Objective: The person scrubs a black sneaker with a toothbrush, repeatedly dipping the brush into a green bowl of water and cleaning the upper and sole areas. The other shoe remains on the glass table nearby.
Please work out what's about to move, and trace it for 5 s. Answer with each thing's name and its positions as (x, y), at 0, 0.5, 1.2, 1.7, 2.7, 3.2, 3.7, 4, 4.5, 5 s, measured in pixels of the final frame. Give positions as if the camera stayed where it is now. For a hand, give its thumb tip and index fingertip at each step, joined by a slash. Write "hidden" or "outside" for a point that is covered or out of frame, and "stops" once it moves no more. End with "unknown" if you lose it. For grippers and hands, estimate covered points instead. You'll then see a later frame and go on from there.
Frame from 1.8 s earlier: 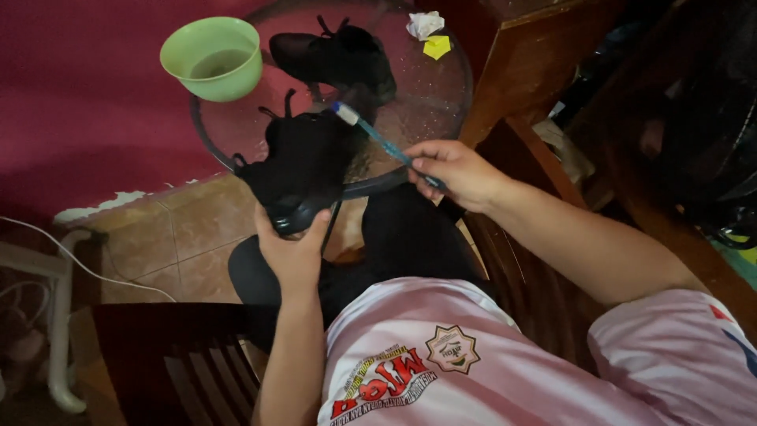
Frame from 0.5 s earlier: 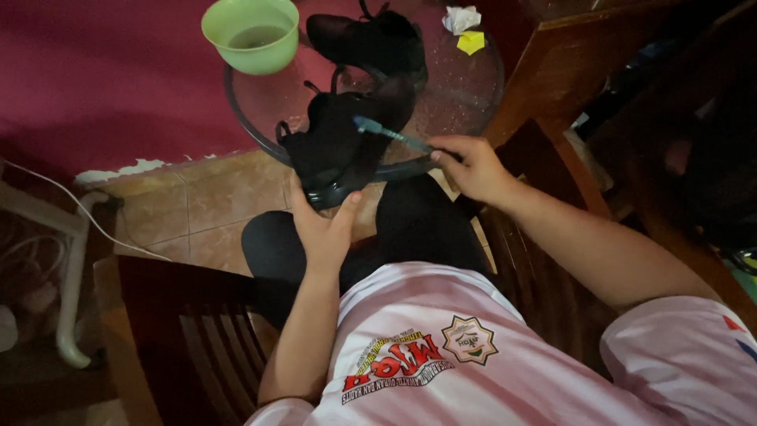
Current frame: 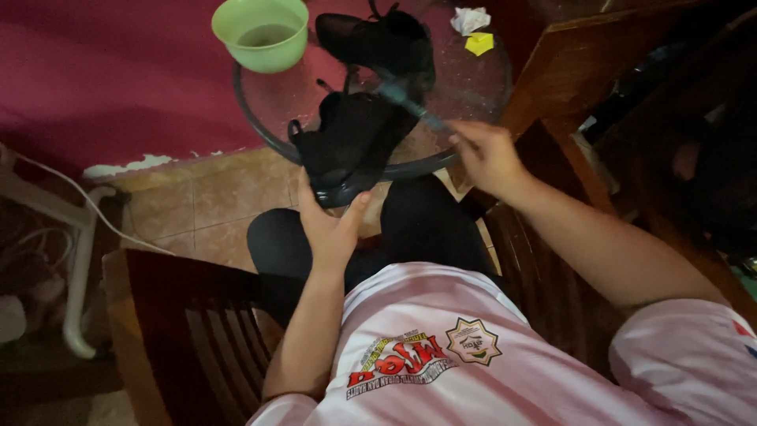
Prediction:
black sneaker: (357, 135) (375, 136) (354, 137) (340, 133) (339, 139) (334, 135) (349, 135) (357, 139) (357, 140) (375, 138)
blue toothbrush: (426, 116) (386, 166) (414, 140) (393, 174) (448, 104) (428, 125) (385, 192) (411, 170) (412, 169) (409, 178)
left hand: (372, 193)/(306, 160) (387, 203)/(318, 155) (365, 196)/(308, 160) (344, 194)/(295, 168) (329, 195)/(286, 168) (331, 188)/(290, 162) (350, 201)/(299, 162) (366, 209)/(304, 166) (358, 215)/(303, 165) (371, 210)/(310, 156)
right hand: (450, 141)/(443, 127) (438, 171)/(411, 160) (444, 156)/(432, 144) (417, 191)/(408, 183) (466, 127)/(458, 114) (459, 157)/(450, 139) (417, 197)/(411, 202) (442, 168)/(425, 163) (451, 169)/(430, 159) (438, 165)/(422, 163)

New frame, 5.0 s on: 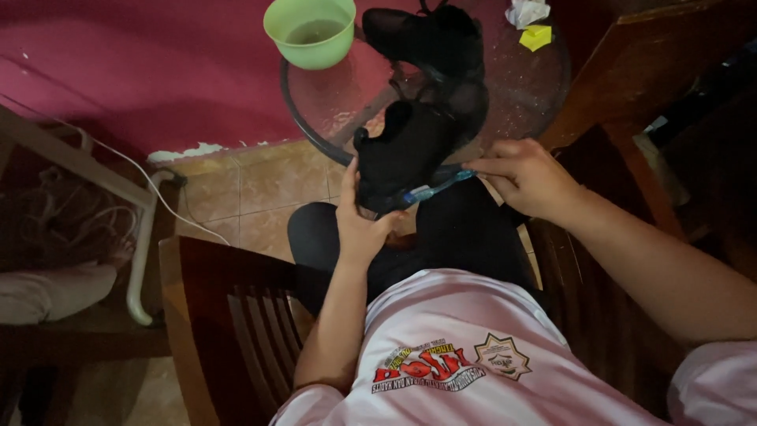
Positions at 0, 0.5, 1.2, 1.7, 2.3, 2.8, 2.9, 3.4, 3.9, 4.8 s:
blue toothbrush: (450, 181) (452, 180) (422, 195) (428, 184) (464, 167) (471, 163) (453, 173) (448, 174) (442, 181) (462, 165)
left hand: (408, 212)/(350, 155) (417, 218)/(362, 161) (394, 198)/(367, 153) (420, 195)/(383, 150) (406, 205)/(369, 162) (404, 203)/(370, 162) (407, 205)/(373, 163) (408, 206)/(373, 162) (412, 209)/(378, 165) (400, 205)/(356, 161)
right hand: (481, 169)/(464, 167) (495, 164)/(474, 161) (462, 184)/(443, 177) (464, 174)/(454, 170) (499, 158)/(488, 152) (508, 152)/(497, 147) (489, 165)/(478, 156) (477, 168)/(473, 163) (478, 176)/(465, 165) (497, 160)/(486, 155)

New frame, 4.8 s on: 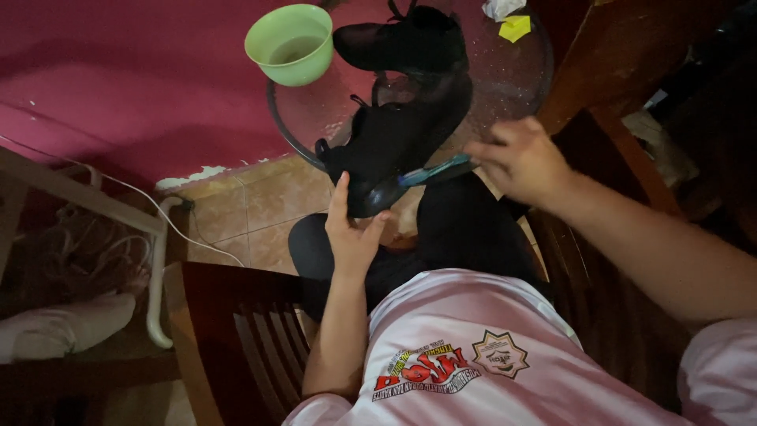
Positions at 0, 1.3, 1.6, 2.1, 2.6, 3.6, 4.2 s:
black sneaker: (396, 140) (396, 140) (391, 141) (392, 141) (386, 138) (379, 135) (384, 140)
blue toothbrush: (447, 166) (417, 186) (454, 148) (460, 138) (461, 133) (453, 141) (474, 124)
left hand: (388, 212)/(340, 173) (378, 208)/(333, 175) (373, 208)/(334, 176) (375, 208)/(335, 172) (364, 205)/(327, 172) (349, 201)/(317, 170) (370, 204)/(325, 172)
right hand: (481, 157)/(470, 153) (452, 179)/(435, 172) (490, 151)/(475, 138) (490, 141)/(473, 133) (496, 135)/(479, 125) (484, 139)/(474, 133) (502, 124)/(491, 122)

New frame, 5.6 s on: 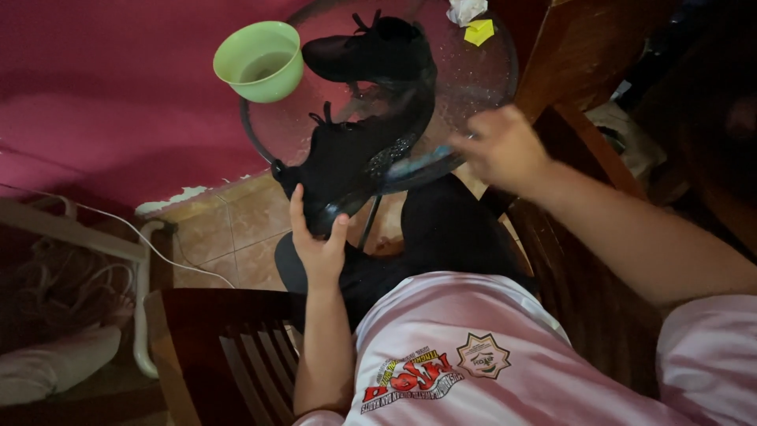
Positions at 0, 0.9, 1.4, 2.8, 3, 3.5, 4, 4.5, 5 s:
blue toothbrush: (434, 156) (443, 143) (440, 143) (400, 183) (438, 146) (424, 174) (411, 179) (414, 179) (410, 174)
left hand: (345, 213)/(295, 186) (330, 219)/(285, 188) (327, 220)/(283, 188) (358, 219)/(308, 182) (357, 218)/(305, 182) (365, 229)/(313, 183) (351, 230)/(307, 185) (347, 225)/(302, 184) (345, 217)/(295, 185)
right hand: (466, 153)/(453, 138) (469, 138)/(457, 132) (467, 140)/(457, 133) (428, 176)/(415, 169) (470, 141)/(454, 137) (449, 166)/(436, 161) (436, 174)/(426, 166) stops

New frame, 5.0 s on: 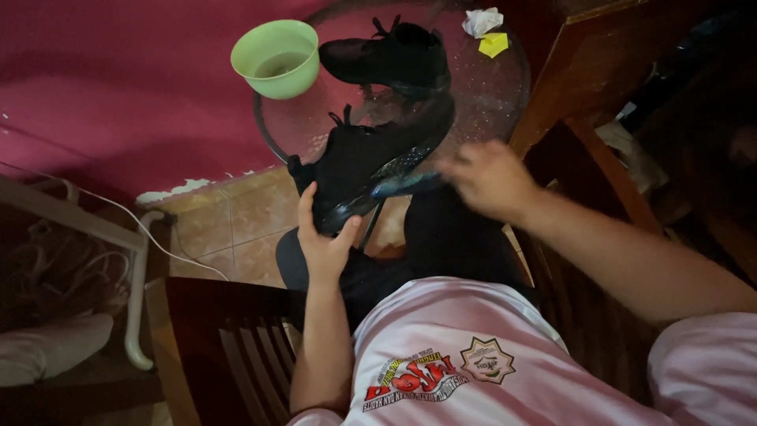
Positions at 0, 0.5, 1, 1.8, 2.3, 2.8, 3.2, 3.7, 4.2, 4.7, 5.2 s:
black sneaker: (370, 159) (370, 159) (369, 164) (358, 165) (363, 164) (366, 163) (351, 160) stops
blue toothbrush: (421, 179) (419, 176) (417, 184) (455, 147) (428, 174) (410, 197) (433, 161) (421, 177) (400, 197) (451, 145) (453, 146)
left hand: (355, 217)/(307, 182) (359, 215)/(281, 184) (347, 217)/(297, 194) (322, 209)/(284, 191) (341, 203)/(288, 193) (360, 198)/(296, 192) (324, 199)/(293, 205) (330, 197)/(295, 204) (331, 201)/(297, 207) (322, 199)/(273, 198) (336, 199)/(280, 192)
right hand: (451, 176)/(438, 171) (452, 172)/(443, 168) (438, 178)/(434, 171) (483, 144)/(479, 136) (458, 171)/(461, 170) (431, 192)/(437, 189) (454, 171)/(459, 166) (439, 188)/(447, 192) (424, 206)/(420, 202) (486, 145)/(481, 141) (483, 140)/(480, 137)

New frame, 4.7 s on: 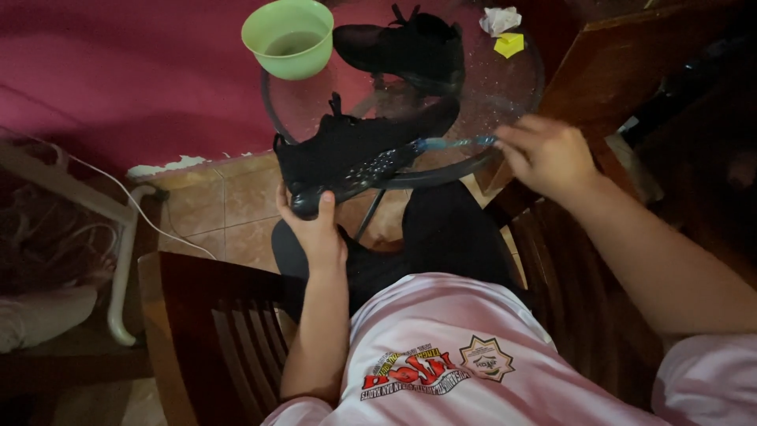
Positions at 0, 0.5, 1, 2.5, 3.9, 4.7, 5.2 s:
black sneaker: (364, 151) (369, 151) (372, 153) (362, 151) (363, 153) (373, 159) (336, 158)
blue toothbrush: (466, 142) (467, 143) (446, 160) (481, 121) (478, 137) (430, 173) (437, 166)
left hand: (331, 186)/(279, 181) (345, 188)/(287, 175) (349, 191)/(290, 177) (319, 184)/(284, 180) (322, 188)/(269, 176) (378, 180)/(290, 170) (298, 175)/(245, 186)
right hand: (502, 145)/(497, 140) (499, 140)/(496, 137) (478, 155)/(475, 148) (509, 129)/(505, 119) (511, 129)/(502, 124) (460, 167)/(454, 160) (471, 165)/(462, 159)

